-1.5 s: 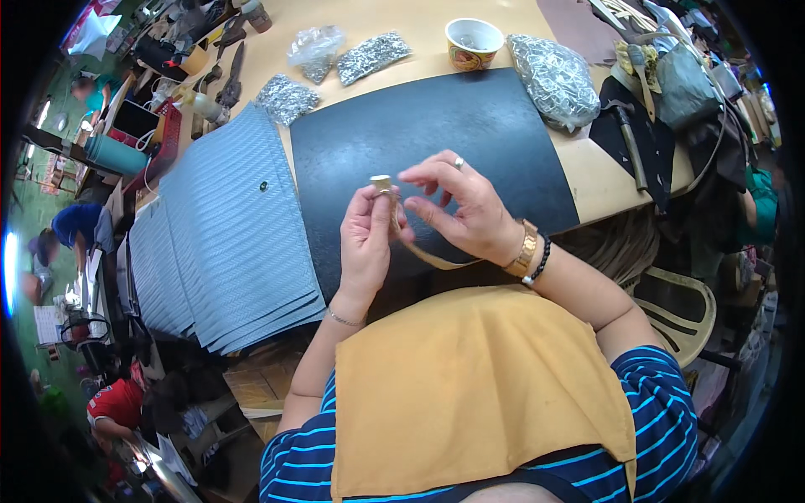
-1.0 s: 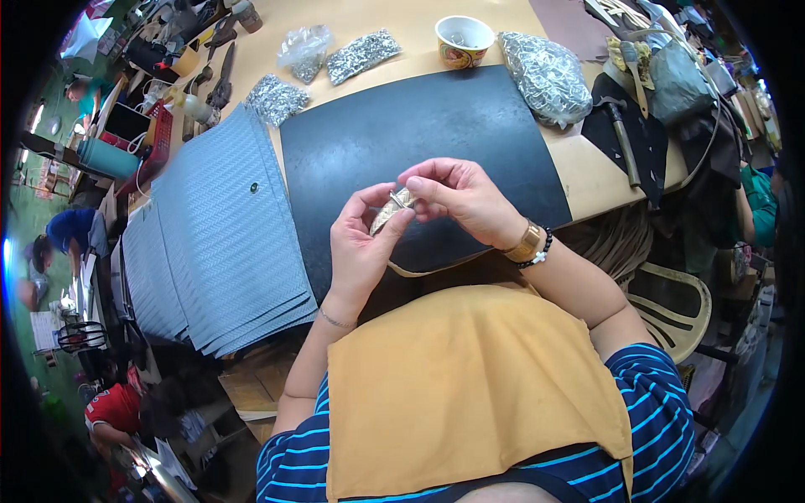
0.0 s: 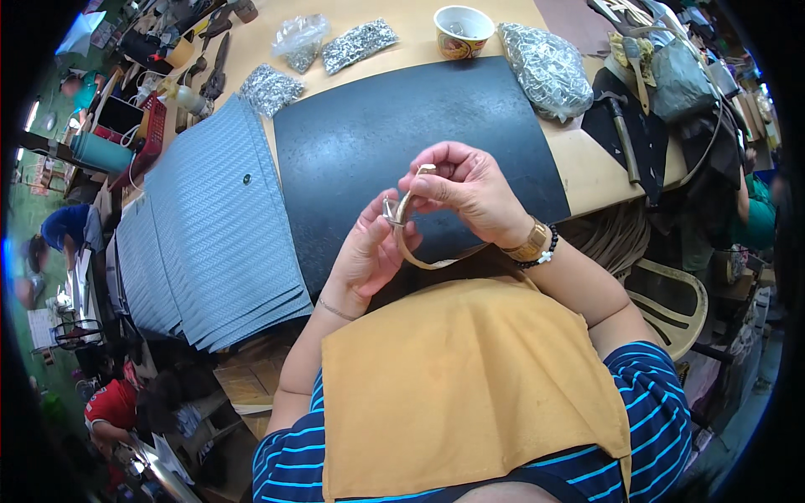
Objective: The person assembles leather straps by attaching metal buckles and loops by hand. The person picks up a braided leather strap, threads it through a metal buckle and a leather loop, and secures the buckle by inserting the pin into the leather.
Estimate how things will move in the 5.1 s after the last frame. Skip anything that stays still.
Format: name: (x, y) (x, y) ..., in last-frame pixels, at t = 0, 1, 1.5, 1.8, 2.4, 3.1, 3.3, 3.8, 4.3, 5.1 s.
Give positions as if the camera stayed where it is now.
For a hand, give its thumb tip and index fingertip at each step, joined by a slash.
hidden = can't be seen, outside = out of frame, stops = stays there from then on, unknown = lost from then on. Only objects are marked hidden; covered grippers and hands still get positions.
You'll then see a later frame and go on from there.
tan braided leather strap: (413, 260) (412, 263) (412, 260) (414, 258) (416, 263) (416, 261) (424, 256) (421, 214) (405, 208) (405, 211)
silver metal buckle: (394, 214) (410, 214) (402, 214) (407, 208) (406, 212) (416, 205) (418, 209) (399, 195) (399, 198) (384, 192)
left hand: (381, 217)/(392, 192) (401, 212)/(402, 204) (396, 214)/(395, 207) (396, 209)/(397, 203) (398, 209)/(400, 202) (412, 213)/(403, 182) (415, 213)/(409, 179) (385, 197)/(395, 181) (384, 206)/(388, 185) (367, 192)/(379, 186)
right hand: (420, 179)/(409, 170) (420, 195)/(410, 168) (415, 188)/(400, 163) (413, 186)/(400, 166) (417, 196)/(402, 189) (419, 188)/(413, 180) (424, 195)/(419, 186) (420, 230)/(427, 202) (414, 215)/(416, 207) (414, 219)/(415, 211)

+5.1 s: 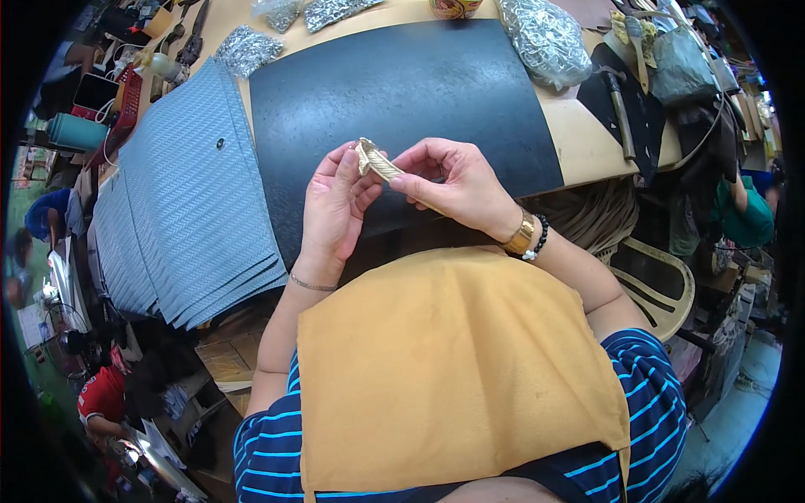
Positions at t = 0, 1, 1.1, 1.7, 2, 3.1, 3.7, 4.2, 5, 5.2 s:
tan braided leather strap: (387, 171) (398, 168) (400, 171) (398, 179) (398, 179) (406, 200) (393, 216) (387, 202) (441, 121) (437, 134)
silver metal buckle: (365, 151) (386, 163) (391, 164) (382, 171) (386, 170) (400, 191) (390, 207) (375, 190) (372, 25) (392, 48)
left hand: (347, 150)/(360, 145) (363, 170)/(374, 150) (377, 185)/(384, 141) (387, 184)/(387, 152) (380, 181)/(383, 151) (395, 199)/(398, 176) (386, 210)/(372, 195) (378, 194)/(364, 174) (382, 36)/(390, 34) (393, 54)/(397, 51)
right hand: (398, 179)/(398, 172) (400, 174)/(411, 178) (403, 172)/(415, 177) (402, 182)/(414, 181) (406, 181)/(418, 180) (412, 197)/(424, 195) (404, 217)/(414, 213) (396, 205)/(401, 209) (390, 27)/(391, 21) outside

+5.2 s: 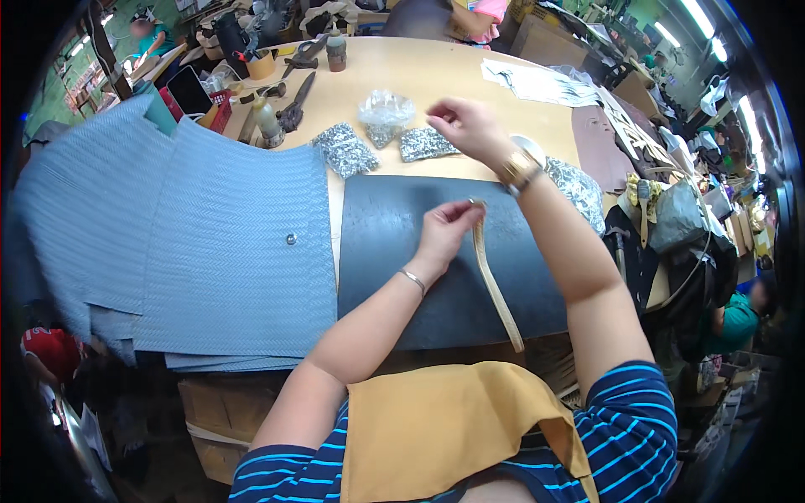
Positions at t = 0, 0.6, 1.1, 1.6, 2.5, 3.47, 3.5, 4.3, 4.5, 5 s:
tan braided leather strap: (491, 279) (496, 297) (504, 297) (502, 294) (504, 296) (507, 291) (507, 291) (513, 292) (506, 293) (454, 314)
silver metal buckle: (475, 202) hidden hidden (489, 219) (497, 223) (502, 224) (502, 224) (503, 228) (486, 228) (441, 251)
left hand: (476, 208)/(477, 205) (498, 238)/(497, 233) (499, 228)/(501, 219) (494, 229)/(495, 224) (494, 233)/(496, 223) (497, 234)/(484, 216) (498, 234)/(484, 216) (496, 238)/(493, 229) (486, 238)/(488, 234) (437, 259)/(443, 254)
right hand: (435, 121)/(435, 117) (389, 138)/(385, 133) (400, 120)/(399, 117) (505, 229)/(501, 221) (509, 235)/(504, 231) (514, 230)/(527, 229) (514, 230)/(527, 229) (509, 236)/(522, 234) (499, 235)/(510, 235) (452, 131)/(455, 127)

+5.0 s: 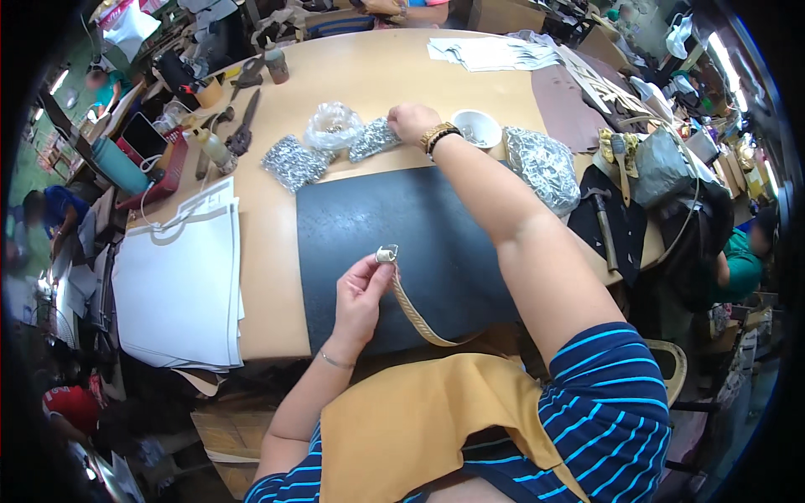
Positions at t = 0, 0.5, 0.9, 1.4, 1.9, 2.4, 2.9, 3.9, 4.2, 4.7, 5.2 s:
tan braided leather strap: (413, 314) (407, 313) (412, 313) (425, 331) (442, 341) (439, 338) (437, 335) (433, 322) (428, 316) (421, 297) (304, 329)
silver metal buckle: (387, 253) (367, 249) (381, 259) (412, 289) (424, 309) (422, 313) (418, 309) (400, 273) (393, 265) (396, 282) (207, 318)
small metal rivet cap: hidden hidden hidden (443, 248) (419, 299) (416, 301) hidden hidden hidden hidden hidden
left hand: (384, 262)/(391, 255) (371, 259)/(375, 249) (379, 269)/(381, 259) (401, 292)/(408, 286) (408, 312)/(422, 309) (406, 314)/(418, 310) (408, 310)/(413, 305) (393, 286)/(392, 273) (390, 279)/(390, 260) (397, 290)/(394, 277) (208, 330)/(211, 319)
right hand: (389, 123)/(392, 118) (388, 127)/(388, 124) (421, 165)/(415, 161) (449, 249)/(450, 241) (436, 299)/(437, 295) (432, 303)/(443, 295) (435, 307)/(440, 301) (409, 283)/(427, 275) (405, 278)/(423, 265) (409, 299)/(406, 279) (435, 332)/(415, 324)

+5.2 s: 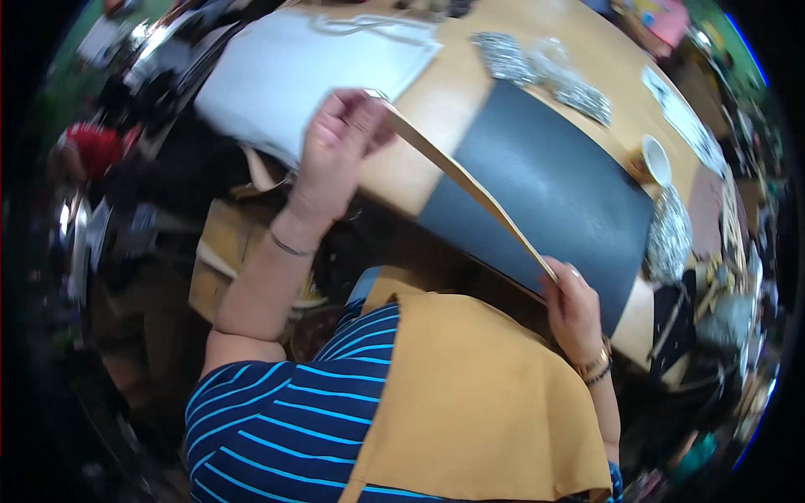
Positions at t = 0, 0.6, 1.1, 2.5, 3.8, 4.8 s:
tan braided leather strap: (465, 182) (250, 252) (247, 276) hidden hidden hidden
silver metal buckle: (375, 96) (46, 236) hidden hidden hidden hidden
left hand: (367, 106)/(374, 100) (54, 219)/(59, 221) (324, 281)/(322, 282) (371, 222)/(358, 221) (347, 264)/(335, 259) (345, 270)/(338, 260)
right hand: (550, 281)/(545, 260) (495, 314)/(491, 306) (338, 313)/(345, 303) (559, 375)/(557, 377) (564, 407)/(558, 412) (549, 398)/(552, 401)

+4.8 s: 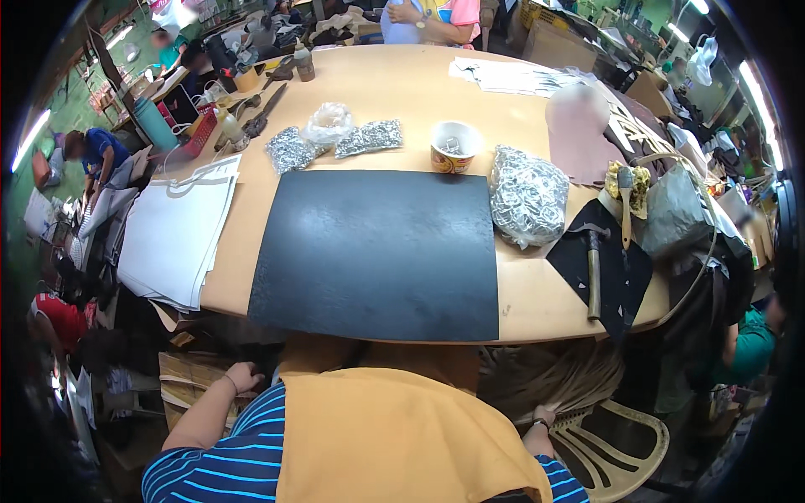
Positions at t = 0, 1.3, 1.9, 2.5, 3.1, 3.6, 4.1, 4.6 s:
bundle of tan braided straps: hidden (505, 313) (266, 105) (318, 229) (290, 222) stops
tan braided leather strap: hidden hidden hidden hidden (316, 307) (305, 355) (308, 297) (318, 292)
left hand: (263, 380)/(258, 374) (577, 118)/(574, 48) (113, 170)/(110, 146) (218, 240)/(208, 214) (262, 257)/(276, 247) (247, 234)/(262, 243) (303, 296)/(313, 292) (299, 289)/(313, 314)
right hand: (543, 409)/(549, 409) (666, 214)/(647, 123) (750, 156)/(760, 127) (455, 253)/(465, 221) (353, 331)/(361, 324) (434, 393)/(446, 394) (333, 278)/(326, 268) (346, 277)/(336, 284)

